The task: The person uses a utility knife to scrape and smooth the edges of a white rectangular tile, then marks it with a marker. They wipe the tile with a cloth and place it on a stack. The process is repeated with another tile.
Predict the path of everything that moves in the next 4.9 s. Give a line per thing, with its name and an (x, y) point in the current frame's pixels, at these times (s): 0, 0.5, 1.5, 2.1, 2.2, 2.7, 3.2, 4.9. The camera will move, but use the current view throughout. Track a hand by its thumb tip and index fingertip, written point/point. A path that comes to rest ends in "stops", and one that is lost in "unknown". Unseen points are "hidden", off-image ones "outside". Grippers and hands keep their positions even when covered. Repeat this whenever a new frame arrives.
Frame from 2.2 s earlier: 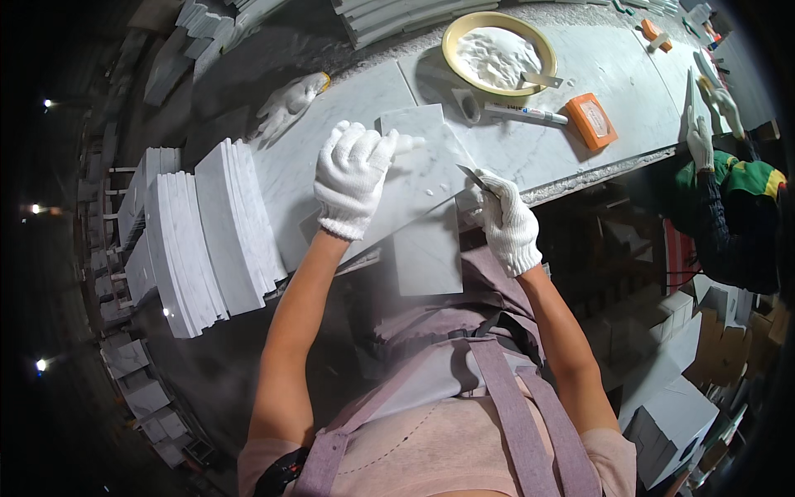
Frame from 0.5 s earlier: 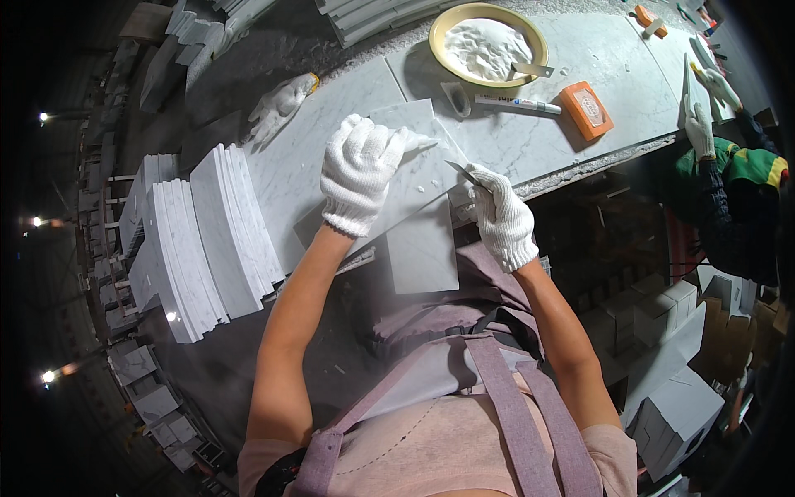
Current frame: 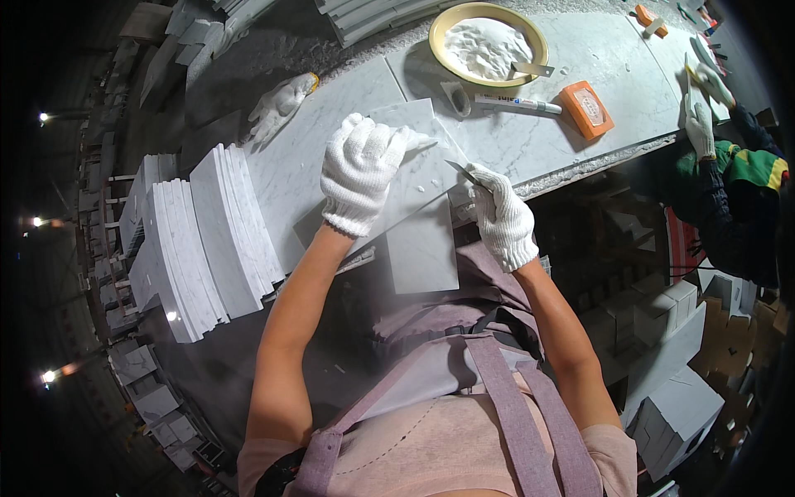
small white glue bottle: (414, 140) (413, 143) (314, 137) stops
left hand: (385, 150)/(404, 132) (382, 151)/(399, 131) (330, 146)/(309, 135) (318, 156)/(291, 142) (317, 158)/(288, 146) (417, 179)/(400, 149) (450, 142)/(427, 100) (444, 162)/(430, 119)

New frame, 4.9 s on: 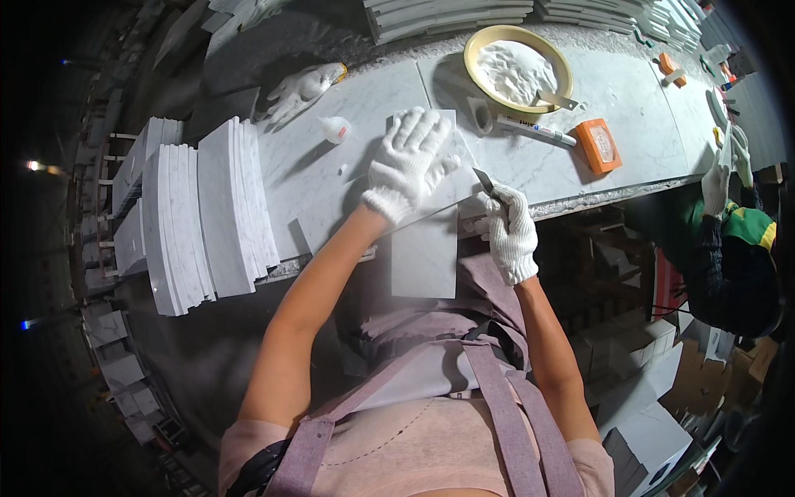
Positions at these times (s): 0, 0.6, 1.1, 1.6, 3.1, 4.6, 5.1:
metal utility knife blade: (484, 181) (530, 181) (513, 152) (452, 136) (451, 166) (444, 143) (459, 154)
left hand: (458, 174)/(451, 130) (491, 238)/(501, 198) (450, 214)/(455, 190) stops
right hand: (497, 224)/(490, 187) (529, 200)/(524, 190) (528, 171)/(528, 151) (483, 145)/(472, 129) (487, 162)/(468, 154) (480, 140)/(463, 131) (497, 157)/(476, 141)

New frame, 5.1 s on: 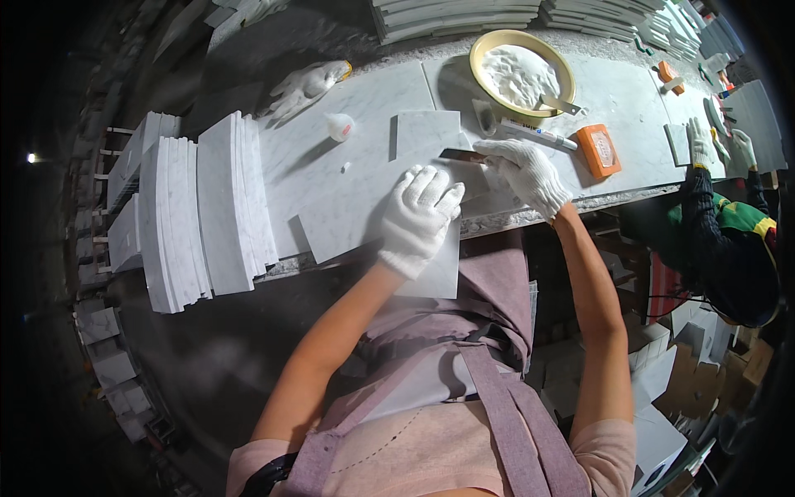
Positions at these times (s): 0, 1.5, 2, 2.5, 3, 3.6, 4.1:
metal utility knife blade: (462, 155) (478, 252) (460, 232) (440, 211) (452, 214) (520, 213) (515, 195)
metal utility knife blade: (562, 106) (562, 106) (562, 106) (562, 106) (562, 106) (566, 96) (536, 188)
left hand: (453, 209)/(460, 190) (455, 306)/(441, 307) (401, 297)/(392, 279) (403, 280)/(391, 241) (461, 240)/(467, 239) (508, 240)/(507, 229) (515, 215)/(511, 218)
right hand: (500, 160)/(479, 143) (488, 286)/(491, 246) (423, 273)/(428, 270) (441, 245)/(457, 219) (496, 250)/(495, 223) (577, 103)/(581, 101) (543, 215)/(546, 199)

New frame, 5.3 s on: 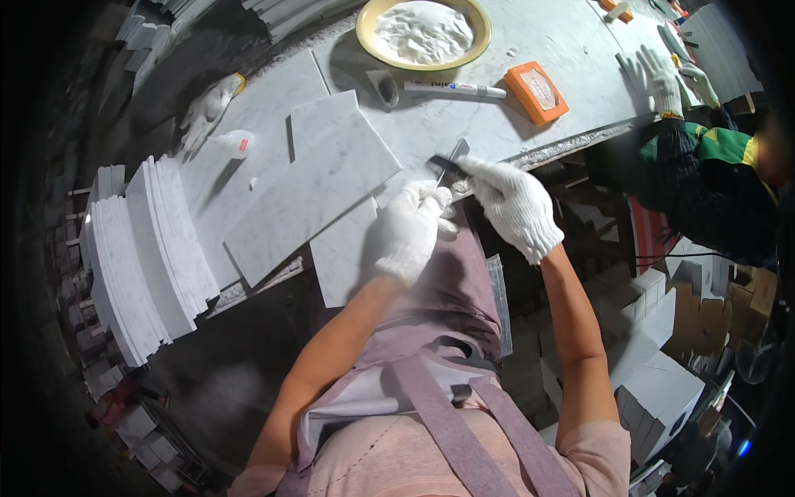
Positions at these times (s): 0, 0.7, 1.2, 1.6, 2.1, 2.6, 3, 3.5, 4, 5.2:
metal utility knife blade: (447, 165) (431, 172) (437, 170) (465, 154) (445, 173) (444, 173) (451, 159) (505, 135) (455, 176) (513, 139)
left hand: (442, 195)/(442, 194) (442, 194)/(441, 190) (443, 198)/(446, 194) (452, 195)/(460, 192) (446, 192)/(447, 193) (446, 193)/(446, 194) (446, 193)/(442, 189) (443, 192)/(442, 176) (435, 196)/(439, 182) (433, 189)/(434, 168)
right hand: (473, 188)/(465, 178) (463, 195)/(446, 168) (467, 197)/(453, 176) (486, 177)/(473, 156) (481, 187)/(463, 169) (481, 187)/(464, 168) (473, 189)/(464, 167) (515, 181)/(516, 146) (481, 198)/(467, 176) (519, 160)/(523, 134)

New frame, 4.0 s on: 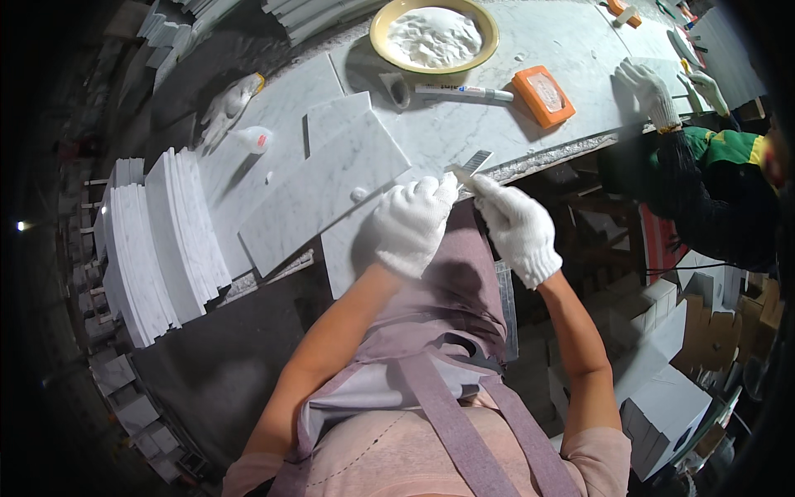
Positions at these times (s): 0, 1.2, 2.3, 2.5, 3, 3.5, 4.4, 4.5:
metal utility knife blade: (476, 164) hidden (389, 49) stops
metal utility knife blade: (462, 175) (518, 139) (475, 49) stops
white paint marker: (463, 92) (463, 92) (463, 92) (463, 92) (456, 103) (470, 160) (442, 243) (444, 253)
left hand: (444, 195)/(448, 181) (440, 186)/(441, 166) (381, 134)/(370, 89) (430, 245)/(437, 197) (485, 278)/(485, 260) (465, 224)/(470, 195) (419, 271)/(417, 237) (420, 270)/(420, 238)
right hand: (487, 197)/(474, 175) (524, 158)/(529, 135) (500, 86)/(500, 49) (483, 117)/(484, 86) (483, 124)/(480, 99) (489, 176)/(492, 151) (485, 248)/(483, 226) (480, 259)/(478, 238)

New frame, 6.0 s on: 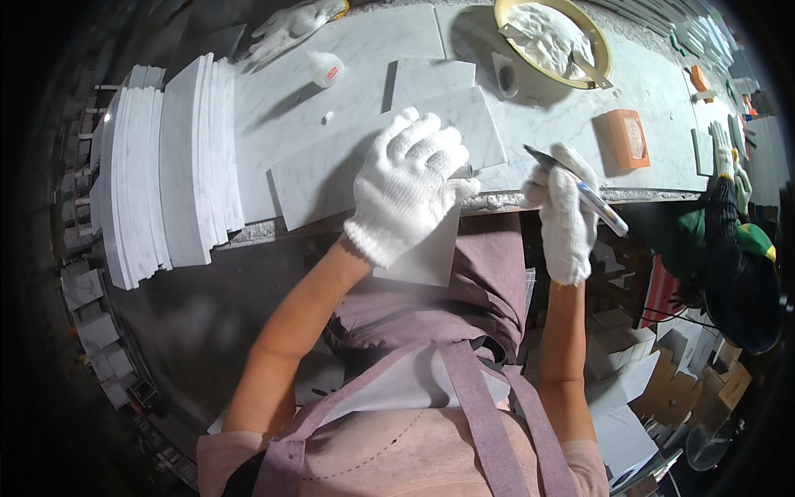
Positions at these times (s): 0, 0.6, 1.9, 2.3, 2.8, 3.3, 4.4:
white paint marker: (579, 190) (544, 130) (537, 135) (541, 137) (542, 181) (513, 196) (519, 196)
left hand: (470, 189)/(462, 158) (485, 186)/(462, 169) (487, 186)/(461, 166) (486, 185)/(463, 165) (473, 187)/(470, 152) (466, 159)/(475, 131) (462, 206)/(453, 184)
right hand: (563, 174)/(557, 150) (501, 117)/(503, 105) (496, 124)/(498, 110) (495, 123)/(498, 110) (520, 162)/(529, 134) (491, 175)/(505, 145) (494, 171)/(514, 141)

